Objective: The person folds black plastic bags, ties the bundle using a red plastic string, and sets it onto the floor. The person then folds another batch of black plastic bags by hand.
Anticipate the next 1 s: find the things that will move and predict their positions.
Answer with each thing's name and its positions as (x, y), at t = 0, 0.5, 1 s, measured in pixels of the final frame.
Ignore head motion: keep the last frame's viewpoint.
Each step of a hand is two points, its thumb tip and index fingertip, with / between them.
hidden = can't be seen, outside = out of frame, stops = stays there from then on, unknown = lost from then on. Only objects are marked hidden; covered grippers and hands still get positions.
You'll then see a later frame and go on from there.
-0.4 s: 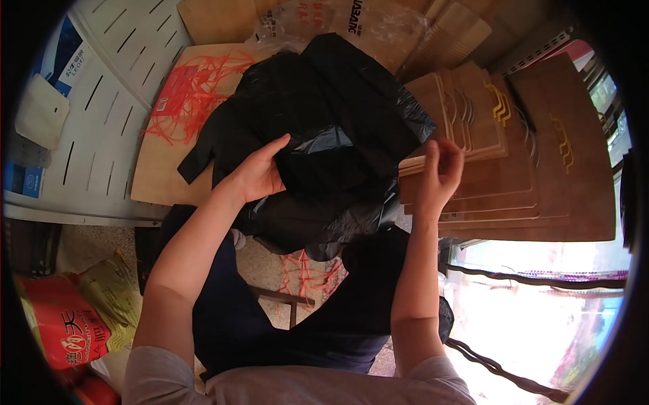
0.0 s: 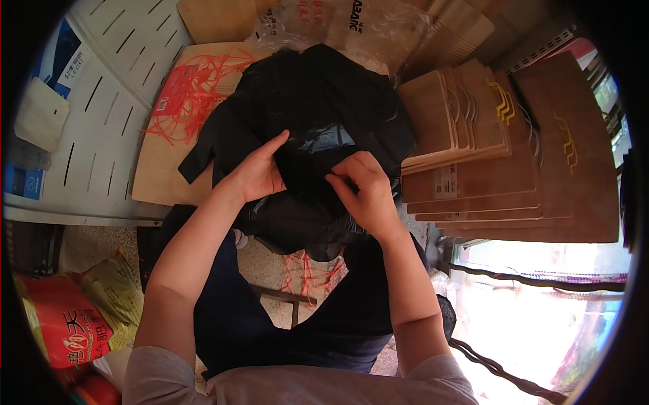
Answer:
right hand: (331, 180)/(335, 173) (437, 138)/(427, 143) (328, 168)/(336, 160)

